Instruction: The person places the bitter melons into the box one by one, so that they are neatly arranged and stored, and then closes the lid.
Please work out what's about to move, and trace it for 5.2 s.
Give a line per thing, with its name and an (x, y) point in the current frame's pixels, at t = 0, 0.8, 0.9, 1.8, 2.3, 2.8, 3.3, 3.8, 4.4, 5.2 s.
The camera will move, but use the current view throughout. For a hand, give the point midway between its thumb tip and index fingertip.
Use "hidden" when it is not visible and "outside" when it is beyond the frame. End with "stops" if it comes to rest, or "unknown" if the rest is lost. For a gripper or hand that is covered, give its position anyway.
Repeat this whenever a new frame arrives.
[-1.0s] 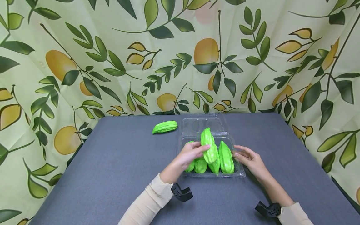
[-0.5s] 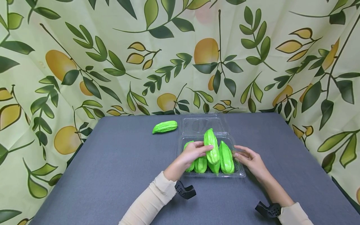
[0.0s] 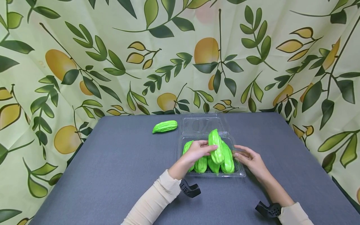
green bitter melon: (215, 147) (219, 149) (219, 151) (220, 154) stops
left hand: (217, 146) (220, 149) (220, 149) (218, 151) (213, 147) (206, 141) (194, 136) (184, 133) (174, 131) (164, 125)

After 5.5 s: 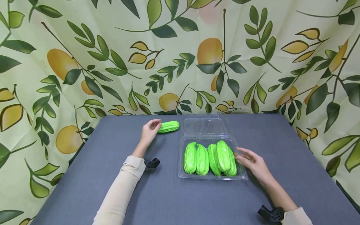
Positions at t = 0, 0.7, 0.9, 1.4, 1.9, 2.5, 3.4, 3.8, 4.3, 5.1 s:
green bitter melon: (168, 127) (167, 127) (167, 127) (168, 126) (167, 126) (167, 127) (169, 129) (170, 129) (172, 131) (175, 133)
left hand: (162, 123) (164, 124) (164, 125) (165, 126) (165, 127) (165, 127) (166, 129) (167, 129) (169, 132) (171, 133)

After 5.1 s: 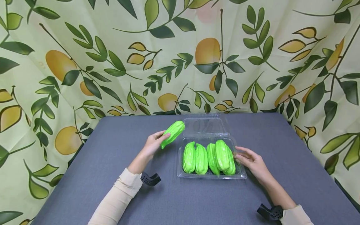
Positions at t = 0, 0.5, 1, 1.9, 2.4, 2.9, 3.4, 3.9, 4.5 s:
green bitter melon: (173, 133) (175, 136) (178, 137) (184, 141) (188, 141) (192, 142) (198, 146) (203, 146) (207, 149)
left hand: (169, 133) (172, 137) (176, 140) (182, 143) (186, 143) (191, 143) (196, 145) (201, 145) (206, 148)

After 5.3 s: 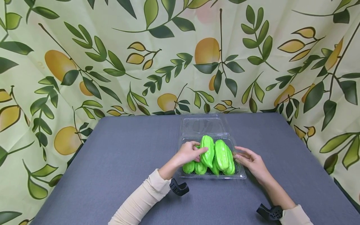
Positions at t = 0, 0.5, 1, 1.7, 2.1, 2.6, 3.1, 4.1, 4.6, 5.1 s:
clear plastic clamshell box: (209, 149) (209, 149) (208, 149) (202, 150) stops
left hand: (206, 147) (207, 146) (203, 147) (174, 141) (165, 138) (166, 133) (168, 128) (175, 131) stops

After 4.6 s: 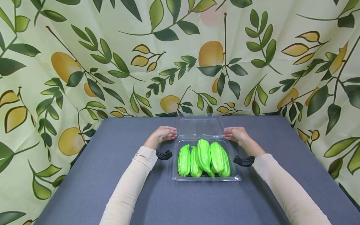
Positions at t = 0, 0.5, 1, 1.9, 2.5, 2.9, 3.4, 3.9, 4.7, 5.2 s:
clear plastic clamshell box: (204, 152) (204, 149) (204, 145) (204, 144) (204, 144) (205, 146) (205, 147) (206, 148) (207, 150) (207, 152)
left hand: (178, 132) (178, 131) (178, 128) (177, 121) (175, 119) (175, 117) (174, 118) (174, 121) (173, 129) (172, 132)
right hand: (227, 131) (228, 130) (229, 129) (232, 125) (232, 119) (235, 118) (236, 121) (238, 123) (240, 129) (241, 133)

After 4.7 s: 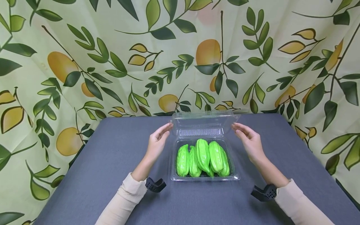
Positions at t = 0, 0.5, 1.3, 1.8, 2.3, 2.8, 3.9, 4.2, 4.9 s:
clear plastic clamshell box: (205, 149) (205, 151) (204, 154) (204, 155) (205, 156) (204, 156) (204, 157) (204, 158) (200, 149)
left hand: (171, 128) (170, 131) (171, 137) (171, 141) (172, 145) (171, 151) (176, 176) (176, 181) (175, 173)
right hand: (238, 127) (239, 131) (242, 135) (242, 140) (240, 144) (241, 151) (239, 176) (239, 179) (231, 170)

